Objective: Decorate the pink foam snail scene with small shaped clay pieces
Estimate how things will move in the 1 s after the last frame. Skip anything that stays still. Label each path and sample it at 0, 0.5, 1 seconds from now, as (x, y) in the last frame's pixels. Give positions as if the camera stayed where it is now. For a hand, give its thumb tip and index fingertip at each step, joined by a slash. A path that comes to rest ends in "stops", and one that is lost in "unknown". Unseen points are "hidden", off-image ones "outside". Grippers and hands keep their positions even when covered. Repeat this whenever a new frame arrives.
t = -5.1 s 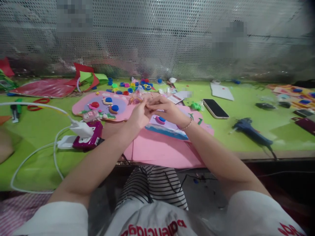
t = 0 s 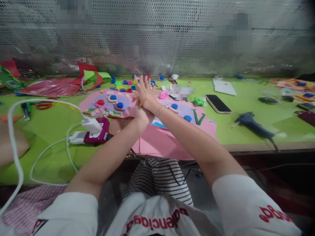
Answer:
orange-brown clay piece: (141, 104) (145, 98) hidden
left hand: (141, 94)/(150, 87) (148, 96)/(156, 94) (141, 95)/(145, 90)
right hand: (139, 93)/(134, 82) (146, 82)/(144, 82) (135, 89)/(133, 100)

